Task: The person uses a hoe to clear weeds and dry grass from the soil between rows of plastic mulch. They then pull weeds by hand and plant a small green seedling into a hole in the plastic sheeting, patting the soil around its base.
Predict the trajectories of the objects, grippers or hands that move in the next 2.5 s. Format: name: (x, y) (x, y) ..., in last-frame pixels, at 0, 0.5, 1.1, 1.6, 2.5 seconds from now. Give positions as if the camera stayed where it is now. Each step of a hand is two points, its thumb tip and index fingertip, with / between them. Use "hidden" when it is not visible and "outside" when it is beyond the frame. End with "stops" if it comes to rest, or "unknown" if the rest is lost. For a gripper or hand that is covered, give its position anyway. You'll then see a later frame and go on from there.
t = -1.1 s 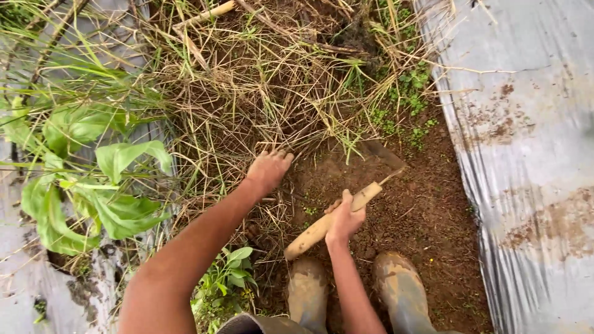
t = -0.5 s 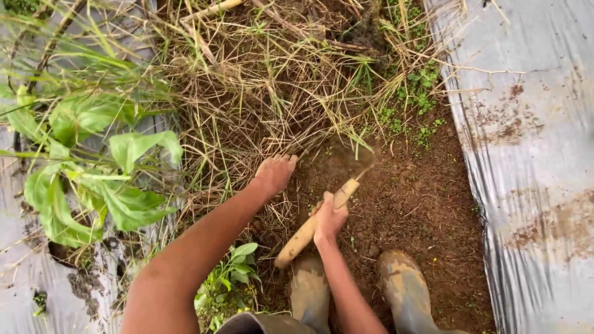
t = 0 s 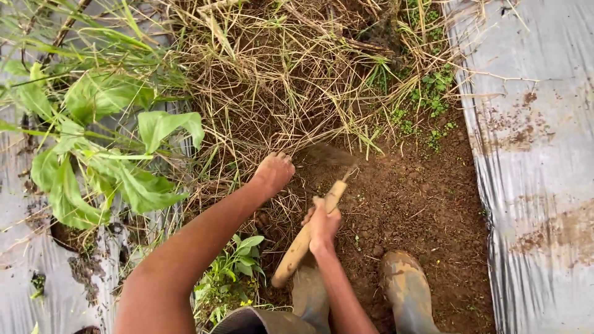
small hoe with wooden handle: (321, 212) (321, 213) (347, 201) (353, 217) (367, 197)
left hand: (277, 177)/(284, 172) (276, 185)/(282, 174) (299, 210)/(300, 186) (311, 203)/(301, 185) (320, 175)/(314, 173)
right hand: (314, 200)/(312, 200) (310, 204)/(310, 207) (336, 191)/(336, 196) (340, 208)/(341, 211) (352, 191)/(352, 194)

